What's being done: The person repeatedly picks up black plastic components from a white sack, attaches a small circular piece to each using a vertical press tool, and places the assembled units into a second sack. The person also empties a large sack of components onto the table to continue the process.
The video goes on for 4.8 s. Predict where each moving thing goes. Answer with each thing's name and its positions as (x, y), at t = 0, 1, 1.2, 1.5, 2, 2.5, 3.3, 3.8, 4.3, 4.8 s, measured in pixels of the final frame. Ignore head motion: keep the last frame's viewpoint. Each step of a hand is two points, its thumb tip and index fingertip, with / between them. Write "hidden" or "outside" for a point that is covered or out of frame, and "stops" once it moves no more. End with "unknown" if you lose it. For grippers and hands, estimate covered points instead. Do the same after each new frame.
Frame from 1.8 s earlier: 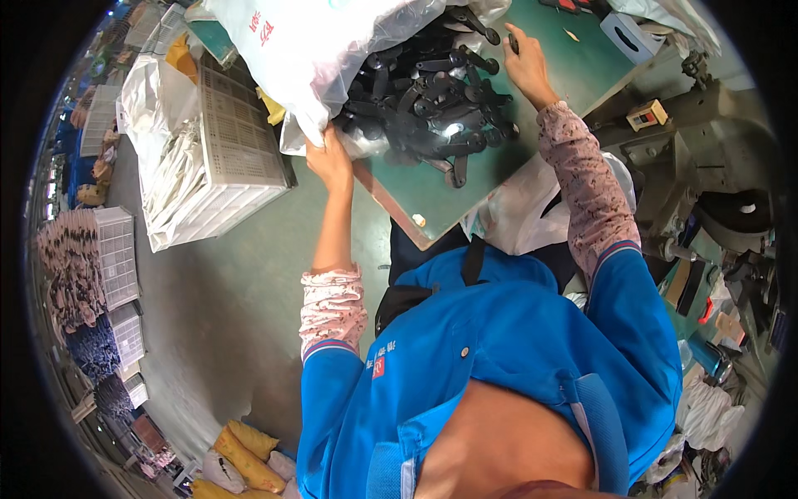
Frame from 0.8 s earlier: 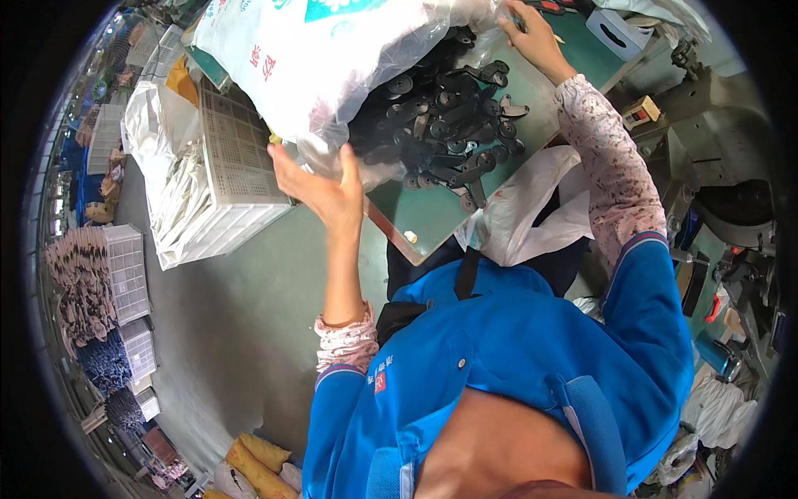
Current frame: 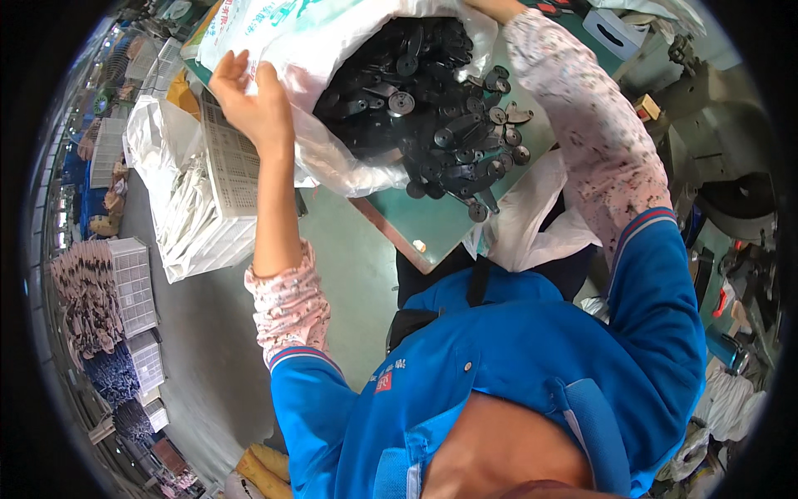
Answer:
large printed white sack of black components: (349, 75) (340, 50) stops
smaller white woven sack: (536, 218) (569, 233) (558, 229) (566, 225) (584, 236) (572, 219) (574, 219) (577, 222) (580, 225) (586, 246)
handful of black plastic components: hidden hidden hidden hidden hidden hidden hidden (376, 63) (359, 26) (559, 210)
black plastic hinged component: (557, 97) (621, 281) (622, 275) (624, 267) (639, 276) (639, 250) (638, 318) (637, 315) (634, 314) (641, 289)
left hand: (271, 60)/(251, 52) (527, 206)/(515, 172) (531, 200)/(508, 171) (504, 183)/(496, 176) (553, 295)/(577, 263) (535, 310)/(548, 297) (357, 75)/(357, 37) (391, 82)/(391, 58) (388, 47)/(370, 26) (573, 205)/(563, 179)
right hand: outside (615, 262)/(607, 260) (617, 225)/(605, 231) (604, 263)/(607, 265) (628, 267)/(635, 265) (634, 243)/(634, 246) (637, 298)/(633, 294) (635, 297)/(633, 292) (626, 304)/(628, 292) (636, 297)/(635, 279)

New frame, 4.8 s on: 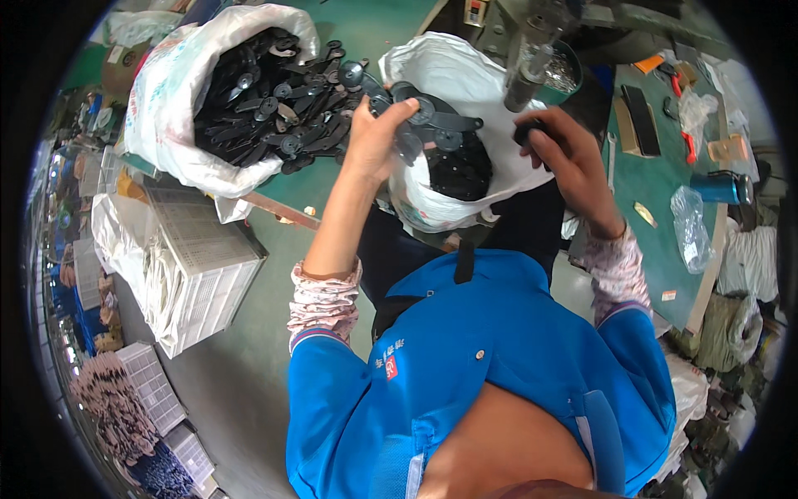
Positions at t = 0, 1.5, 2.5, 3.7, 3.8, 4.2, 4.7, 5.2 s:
handful of black plastic components: (409, 115) (473, 132) (479, 125) (496, 131) (490, 135) (479, 138) (451, 120) (473, 151)
black plastic hinged component: (531, 131) (568, 63) (516, 42) hidden hidden hidden hidden hidden
black plastic hinged component: hidden hidden (521, 126) (535, 41) (535, 41) hidden hidden hidden
black plastic hinged component: hidden hidden hidden (531, 108) (530, 109) (570, 47) (542, 46) (537, 49)
left hand: (412, 101)/(401, 90) (484, 116)/(481, 116) (508, 142)/(512, 135) (518, 153)/(509, 133) (516, 151)/(507, 133) (502, 138)/(491, 123) (458, 104)/(442, 94) (489, 131)/(492, 125)
right hand: (529, 140)/(517, 126) (582, 59)/(566, 39) (530, 136)/(513, 113) (549, 113)/(529, 88) (548, 114)/(529, 90) (586, 42)/(569, 28) (556, 51)/(541, 41) (589, 100)/(570, 101)

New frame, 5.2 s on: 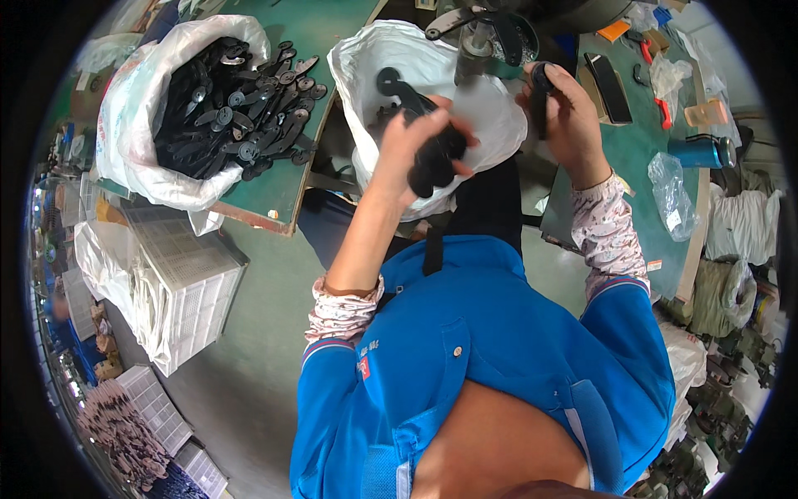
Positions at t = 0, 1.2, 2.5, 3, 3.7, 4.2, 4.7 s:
handful of black plastic components: (426, 135) (447, 169) (433, 125) (434, 141) (451, 150) (446, 149) hidden
black plastic hinged component: (539, 94) (478, 76) hidden hidden hidden hidden hidden
black plastic hinged component: hidden hidden hidden (473, 112) (496, 78) (490, 25) hidden
left hand: (440, 112)/(445, 106) (446, 121)/(493, 146) (416, 96)/(422, 94) (423, 103)/(434, 102) (445, 110)/(456, 105) (453, 126)/(431, 91) (410, 101)/(401, 71)
right hand: (547, 69)/(526, 72) (495, 71)/(471, 55) outside/(489, 7) (501, 117)/(498, 95) (507, 80)/(496, 52) (502, 26)/(482, 19) (492, 138)/(469, 134)

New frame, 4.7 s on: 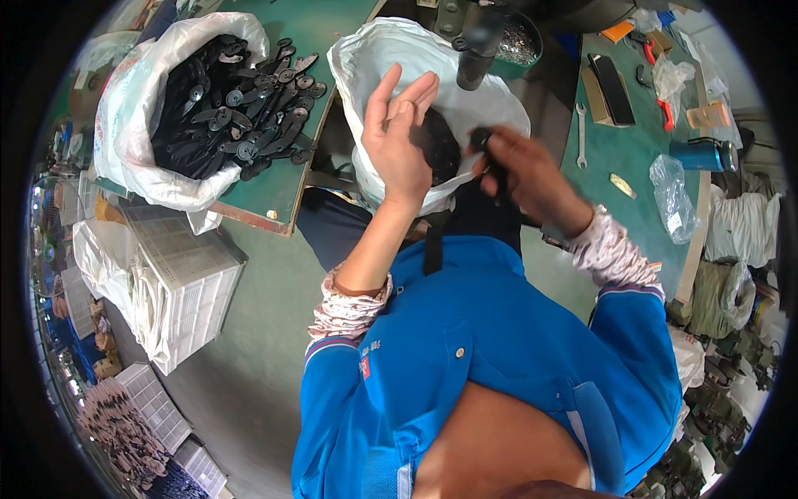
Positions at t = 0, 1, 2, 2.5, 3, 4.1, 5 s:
handful of black plastic components: hidden hidden hidden hidden hidden (195, 135) (244, 163)
black plastic hinged component: (489, 152) (489, 22) hidden hidden hidden hidden hidden
left hand: (410, 101)/(401, 70) (354, 104)/(323, 87) (329, 150)/(315, 134) (290, 146)/(308, 109) (274, 133)/(289, 98) (203, 124)/(193, 123) (218, 157)/(222, 144)
right hand: (494, 139)/(470, 134) (515, 53)/(491, 40) (537, 130)/(534, 113) (536, 160)/(531, 144) (520, 178)/(515, 163) (435, 185)/(424, 173) (277, 167)/(267, 152)

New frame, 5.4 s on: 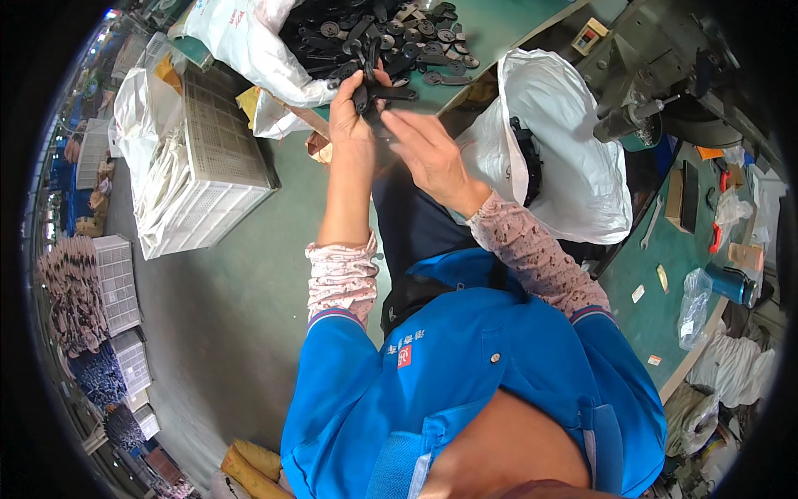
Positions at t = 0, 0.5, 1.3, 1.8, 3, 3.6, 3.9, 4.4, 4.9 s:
handful of black plastic components: (372, 85) (369, 76) (554, 86) (560, 89) (570, 139) (563, 144) (563, 148) (552, 145) (553, 163)
black plastic hinged component: hidden (518, 156) (659, 92) (645, 97) hidden hidden hidden hidden hidden
black plastic hinged component: hidden hidden hidden hidden (608, 155) (655, 95) (651, 103) hidden hidden
left hand: (353, 73)/(363, 67) (366, 74)/(351, 61) (555, 93)/(544, 67) (564, 94)/(553, 75) (565, 161)/(568, 131) (562, 147)/(562, 135) (566, 152)/(568, 139) (565, 152)/(563, 146) (561, 145)/(561, 146)
right hand: (398, 149)/(389, 120) (530, 168)/(531, 142) (685, 85)/(670, 89) (664, 110)/(649, 94) (617, 166)/(612, 149) (681, 80)/(666, 78) (640, 141)/(638, 118) (601, 215)/(595, 185) (679, 102)/(667, 94)

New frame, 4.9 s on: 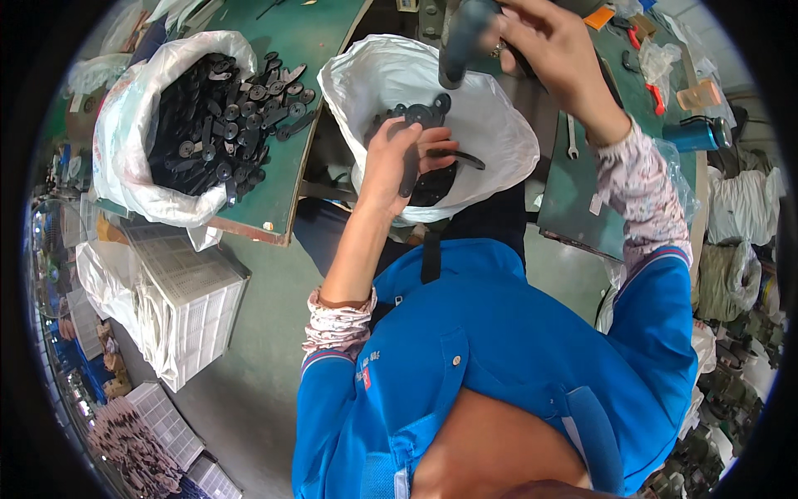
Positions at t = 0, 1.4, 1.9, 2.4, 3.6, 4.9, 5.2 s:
handful of black plastic components: (421, 140) (438, 155) (413, 166) (417, 165) hidden hidden hidden
handful of black plastic components: hidden hidden hidden hidden (293, 94) (299, 121) (375, 138)
black plastic hinged component: hidden (487, 16) (444, 17) (451, 5) hidden hidden hidden
left hand: (415, 120)/(423, 118) (427, 125)/(445, 115) (411, 132)/(423, 120) (407, 136)/(415, 132) (294, 123)/(308, 80) (305, 115)/(302, 90) (385, 119)/(388, 95)
right hand: outside (501, 3)/outside (462, 26)/(460, 14) (473, 19)/(467, 11) (476, 202)/(466, 191) (446, 141)/(427, 123) (430, 90)/(405, 81)

